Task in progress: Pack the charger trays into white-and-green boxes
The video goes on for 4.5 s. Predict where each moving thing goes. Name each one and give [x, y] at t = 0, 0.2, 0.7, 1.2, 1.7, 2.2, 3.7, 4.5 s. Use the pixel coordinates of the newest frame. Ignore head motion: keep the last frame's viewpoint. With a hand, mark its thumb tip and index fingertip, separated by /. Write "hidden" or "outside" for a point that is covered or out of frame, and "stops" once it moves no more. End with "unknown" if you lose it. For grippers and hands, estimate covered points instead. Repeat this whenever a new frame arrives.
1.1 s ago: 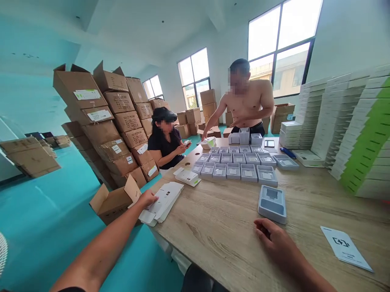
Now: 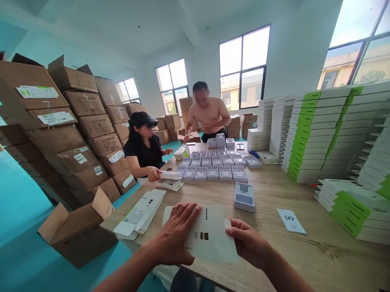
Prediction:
white-and-green charger box: [201, 233] [200, 239] [208, 227] [218, 225] [218, 224] [217, 220] [214, 228] [214, 225]
left hand: [188, 256]/[202, 208] [188, 262]/[209, 216] [208, 221]/[214, 217] [208, 205]/[215, 210] [206, 201]/[218, 210] [209, 202]/[218, 212] [203, 209]/[218, 213] [198, 244]/[219, 216]
right hand: [224, 230]/[216, 230] [217, 242]/[212, 240] [231, 209]/[222, 214] [229, 205]/[227, 218] [226, 200]/[220, 210] [225, 215]/[217, 213] [222, 222]/[214, 229] [229, 209]/[211, 211]

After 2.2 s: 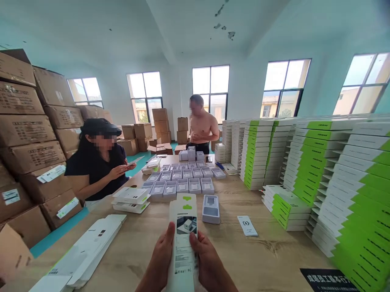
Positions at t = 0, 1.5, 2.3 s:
white-and-green charger box: [184, 241] [180, 251] [181, 247]
left hand: [177, 221]/[186, 231] [169, 230]/[185, 232] [162, 277]/[186, 235]
right hand: [191, 233]/[184, 232] [189, 241]/[180, 252] [195, 226]/[178, 231]

